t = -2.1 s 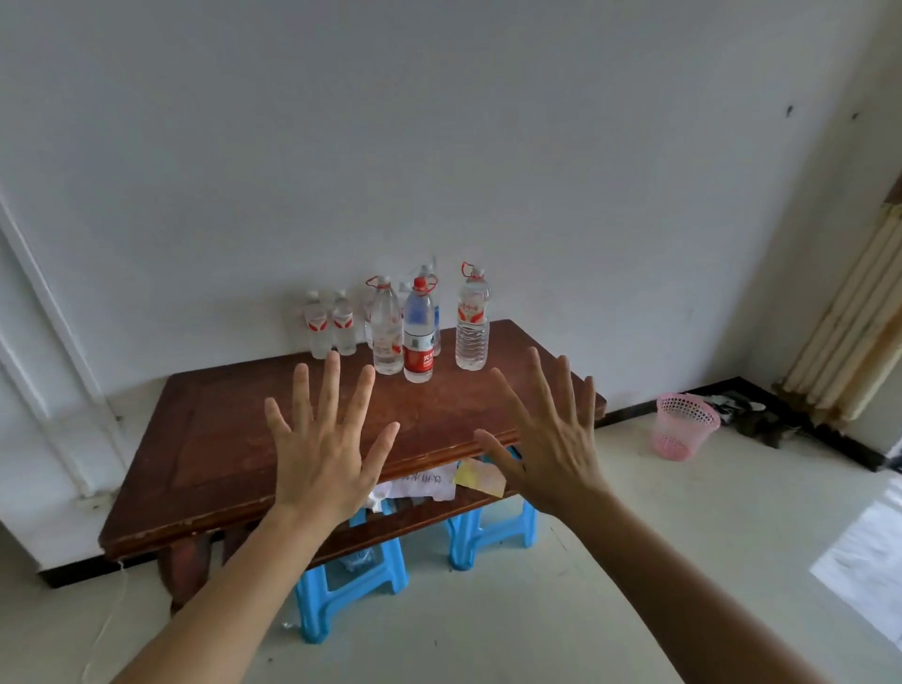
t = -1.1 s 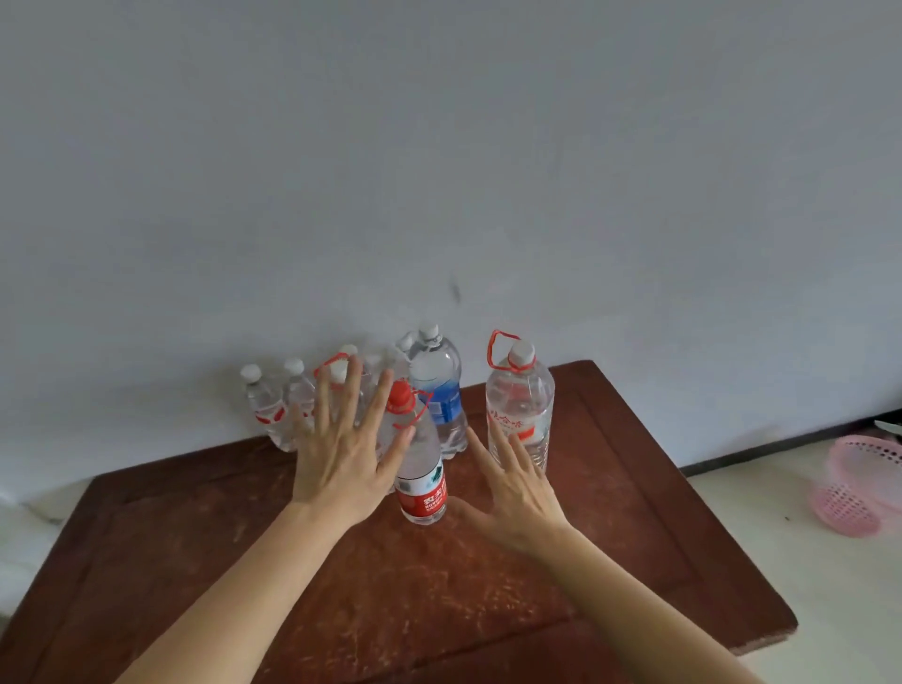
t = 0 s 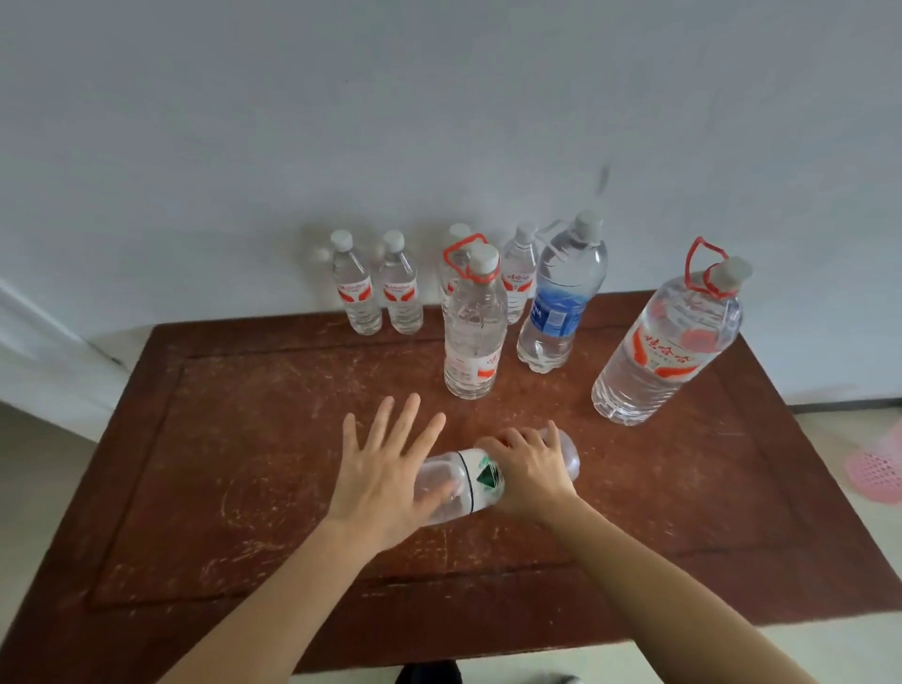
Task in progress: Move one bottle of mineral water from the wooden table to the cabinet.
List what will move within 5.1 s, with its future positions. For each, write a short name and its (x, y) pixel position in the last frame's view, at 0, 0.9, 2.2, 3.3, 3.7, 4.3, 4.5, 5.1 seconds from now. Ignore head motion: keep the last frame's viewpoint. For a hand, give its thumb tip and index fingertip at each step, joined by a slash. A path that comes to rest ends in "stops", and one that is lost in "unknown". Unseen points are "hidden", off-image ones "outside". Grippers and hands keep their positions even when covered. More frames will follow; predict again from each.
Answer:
red-capped water bottle with red and white label: (476, 479) (523, 516) hidden hidden hidden hidden hidden hidden
left hand: (456, 474)/(435, 415) (488, 554)/(505, 479) unknown
right hand: (483, 497)/(477, 441) (533, 539)/(544, 483) unknown

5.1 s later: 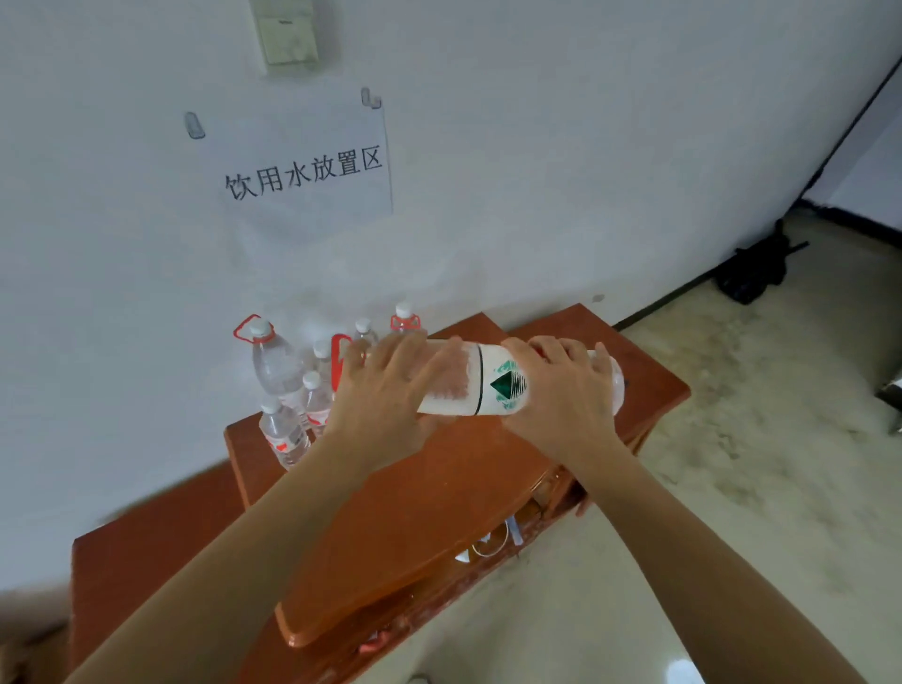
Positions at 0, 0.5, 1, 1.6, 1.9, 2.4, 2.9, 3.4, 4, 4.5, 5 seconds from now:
red-capped water bottle with red and white label: (479, 378) (518, 310) (480, 298) (457, 312) (462, 302) (462, 302) hidden hidden hidden hidden hidden
left hand: (443, 416)/(444, 343) (453, 288)/(437, 281) (457, 277)/(448, 268) (448, 289)/(437, 280) (436, 281)/(416, 269) (188, 350)/(76, 326) unknown
right hand: (502, 406)/(511, 340) (530, 337)/(532, 296) (480, 332)/(481, 312) (469, 338)/(463, 322) (475, 270)/(477, 262) (272, 289)/(240, 246) unknown

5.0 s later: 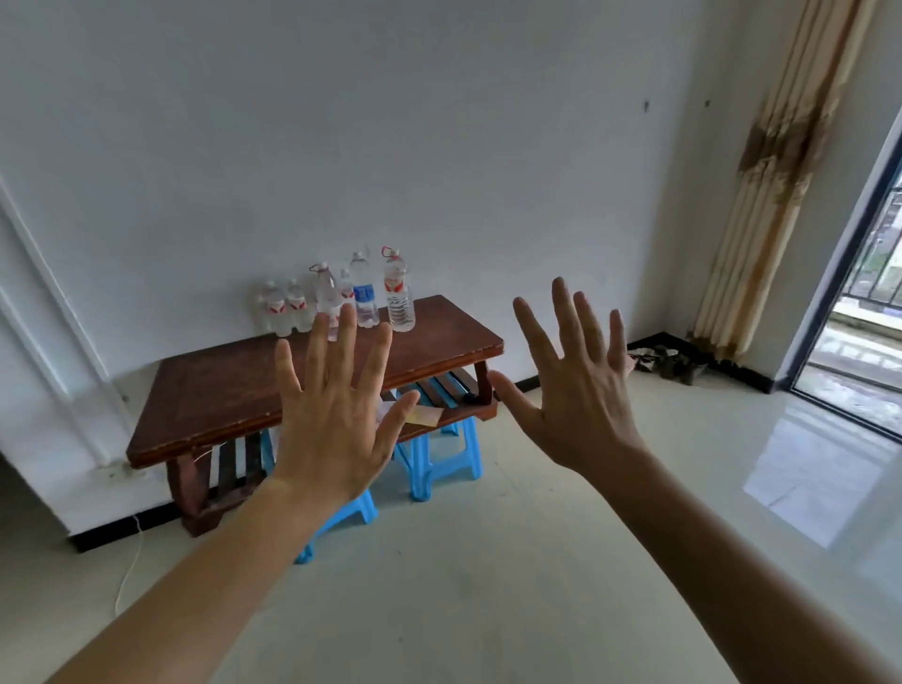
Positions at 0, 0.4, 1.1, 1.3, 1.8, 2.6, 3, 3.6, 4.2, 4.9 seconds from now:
wide ribbed water bottle with white cap and red handle: (399, 293) (399, 293) (399, 293) (399, 293) (399, 293) (362, 334) (364, 343) (368, 348) (368, 351) (449, 383)
left hand: (407, 390)/(376, 323) (385, 325)/(361, 293) (396, 295)/(383, 282) (404, 282)/(391, 270) (410, 250)/(398, 240) (325, 315)/(323, 321) (348, 322)/(333, 327) (367, 343)/(346, 325) (359, 344)/(347, 329) (423, 369)/(437, 355)
right hand: (494, 371)/(524, 298) (436, 317)/(453, 274) (428, 288)/(441, 264) (428, 278)/(440, 257) (399, 284)/(417, 269) (366, 325)/(357, 312) (371, 335)/(354, 322) (370, 337)/(353, 315) (369, 339)/(361, 324) (441, 376)/(455, 354)

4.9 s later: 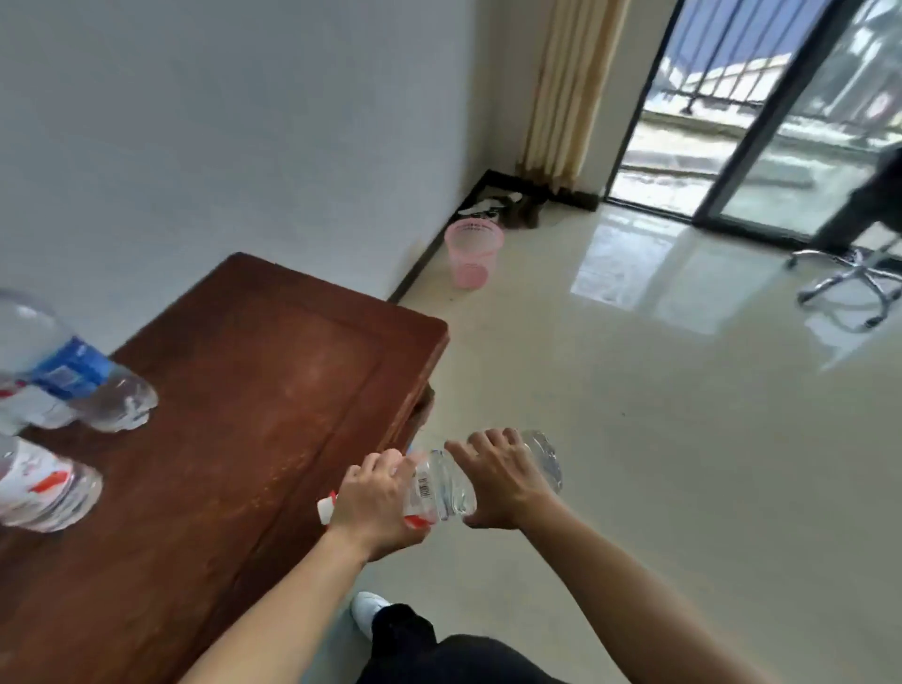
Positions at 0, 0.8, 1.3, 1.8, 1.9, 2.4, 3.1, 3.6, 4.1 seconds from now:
wide ribbed water bottle with white cap and red handle: (445, 484) outside hidden hidden hidden hidden hidden hidden hidden
left hand: (428, 534)/(413, 465) outside unknown
right hand: (464, 516)/(451, 444) outside unknown

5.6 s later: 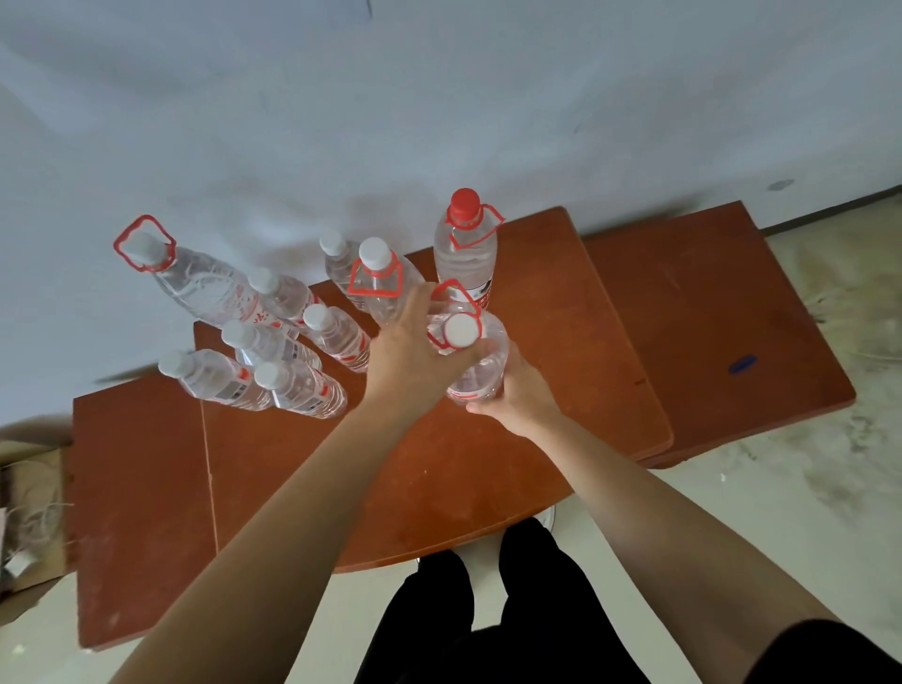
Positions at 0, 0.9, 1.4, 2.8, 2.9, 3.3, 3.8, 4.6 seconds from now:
wide ribbed water bottle with white cap and red handle: (474, 360) (521, 472) hidden hidden hidden hidden hidden hidden
left hand: (498, 336)/(445, 285) outside unknown
right hand: (461, 408)/(487, 347) (286, 231)/(266, 62) unknown

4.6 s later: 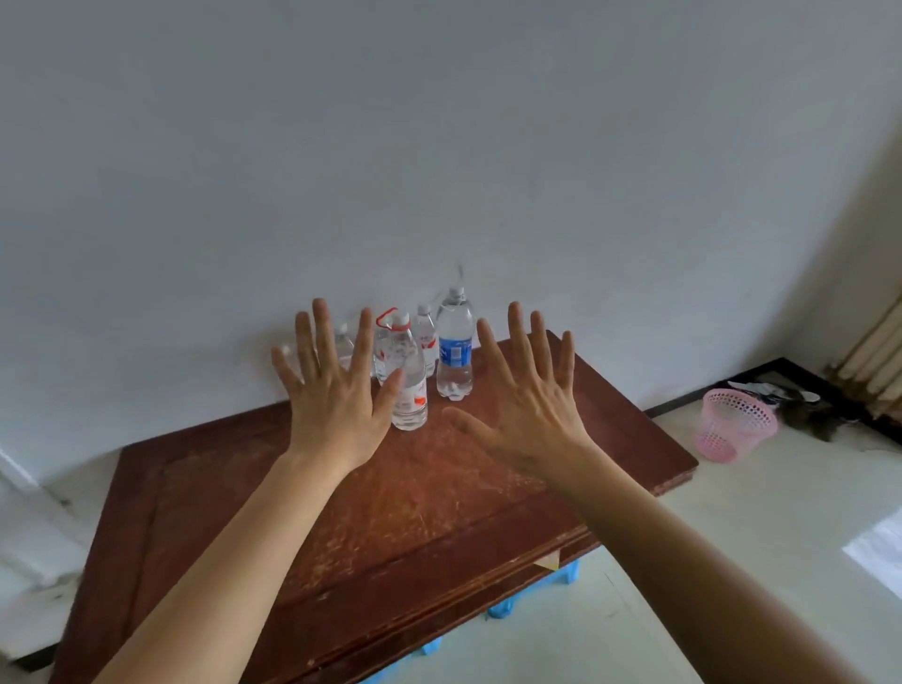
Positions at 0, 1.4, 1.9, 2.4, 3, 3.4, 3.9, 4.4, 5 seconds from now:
tall water bottle with white cap and red handle: (406, 374) (347, 414) (366, 452) (367, 452) (363, 381) (478, 261) outside hidden hidden
left hand: (397, 367)/(359, 309) (307, 381)/(283, 393) (374, 478)/(349, 415) (374, 461)/(347, 422) (351, 409)/(339, 360) (445, 287)/(454, 223) outside unknown
right hand: (447, 403)/(486, 318) (372, 428)/(368, 392) (393, 461)/(371, 410) (393, 455)/(371, 405) (393, 397)/(376, 342) (512, 289)/(506, 222) outside unknown

